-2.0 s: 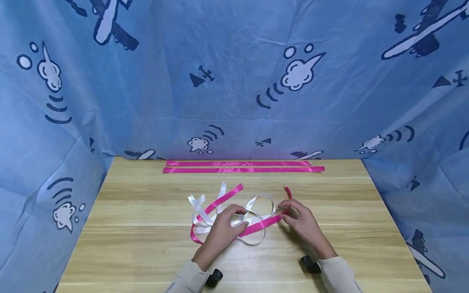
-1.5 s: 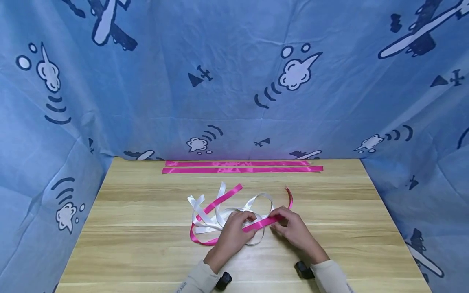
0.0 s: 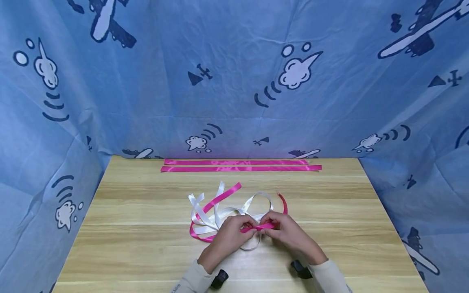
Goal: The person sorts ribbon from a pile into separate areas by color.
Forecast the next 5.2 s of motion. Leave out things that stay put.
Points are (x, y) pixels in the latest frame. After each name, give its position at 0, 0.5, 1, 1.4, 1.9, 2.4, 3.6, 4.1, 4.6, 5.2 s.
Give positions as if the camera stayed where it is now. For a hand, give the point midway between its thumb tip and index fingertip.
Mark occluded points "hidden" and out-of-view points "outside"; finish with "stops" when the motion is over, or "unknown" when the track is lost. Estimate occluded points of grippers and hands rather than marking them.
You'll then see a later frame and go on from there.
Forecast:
pink satin ribbon: (255, 228) (253, 223) (250, 219) (247, 212) (246, 207) (247, 200) (239, 194) (236, 194) stops
left hand: (265, 229) (262, 224) (251, 220) (235, 215) (220, 211) (204, 203) (156, 194) (141, 193) (128, 193) (125, 190)
right hand: (267, 229) (275, 222) (283, 215) (295, 209) (316, 200) (331, 193) (348, 191) (354, 191) (360, 192) (363, 191)

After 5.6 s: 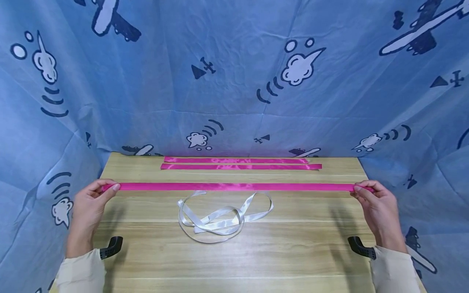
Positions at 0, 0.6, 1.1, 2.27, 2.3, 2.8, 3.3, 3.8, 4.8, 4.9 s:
pink satin ribbon: (236, 186) (234, 177) (236, 173) stops
left hand: (128, 184) (139, 173) (148, 170) (162, 170) (162, 169) (163, 169) (163, 170) (161, 171) (150, 181) (155, 182)
right hand: (362, 185) (351, 175) (341, 171) (331, 173) (331, 173) (329, 172) (330, 173) (333, 174) (341, 183) (340, 184)

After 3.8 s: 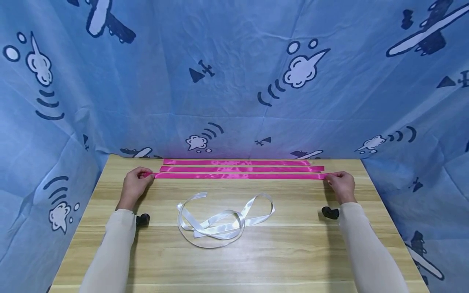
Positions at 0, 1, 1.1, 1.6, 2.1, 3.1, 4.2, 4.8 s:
white satin ribbon: (248, 204) (248, 204) (248, 204) (248, 204) (248, 204) (248, 204) (258, 200) (261, 205)
left hand: (160, 174) (149, 185) (154, 186) (177, 190) (199, 190) (254, 194) (266, 200) (264, 204)
right hand: (336, 176) (344, 185) (343, 187) (335, 194) (327, 198) (294, 200) (277, 203) (281, 206)

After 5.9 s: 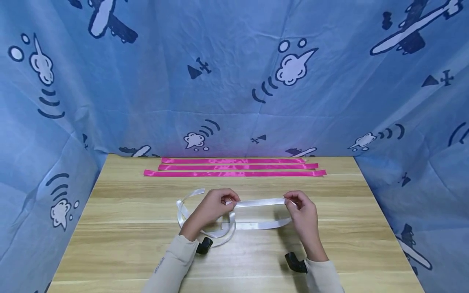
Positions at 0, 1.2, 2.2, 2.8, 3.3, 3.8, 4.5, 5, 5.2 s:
white satin ribbon: (258, 203) (252, 193) (241, 196) (247, 201) (249, 196) (256, 192) (252, 191) (247, 187) (245, 184)
left hand: (245, 203) (219, 193) (192, 191) (217, 197) (250, 197) (258, 194) (245, 193) (225, 186) (213, 183)
right hand: (293, 198) (306, 192) (294, 193) (288, 191) (283, 191) (284, 191) (290, 188) (296, 186) (300, 185)

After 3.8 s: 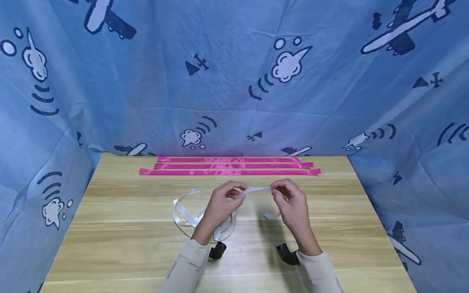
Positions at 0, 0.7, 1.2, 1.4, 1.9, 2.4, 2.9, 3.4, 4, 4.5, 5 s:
white satin ribbon: (253, 190) (249, 189) (244, 185) (242, 182) (239, 181) (236, 180) (232, 180) stops
left hand: (255, 192) (242, 190) (221, 183) (210, 181) (193, 179) (178, 178) (166, 178) (161, 179) (164, 180) (170, 179) (176, 179)
right hand: (280, 189) (286, 186) (292, 183) (296, 183) (304, 181) (311, 180) (315, 180) (315, 179) (314, 177) (309, 177) (305, 179)

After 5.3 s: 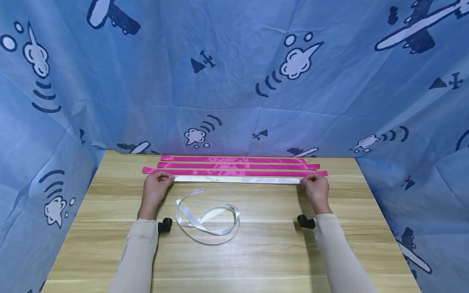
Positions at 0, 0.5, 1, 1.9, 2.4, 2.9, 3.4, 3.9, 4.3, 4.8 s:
white satin ribbon: (215, 212) (215, 212) (215, 212) (215, 212) (215, 212) (215, 212) (230, 208) (233, 208) (235, 205) (241, 201)
left hand: (181, 177) (183, 178) (171, 181) (191, 192) (217, 200) (233, 200) (236, 199) (240, 206) (239, 203) (232, 198)
right hand: (311, 181) (311, 181) (319, 185) (305, 191) (275, 199) (250, 205) (243, 208) (248, 210) (253, 206) (265, 202)

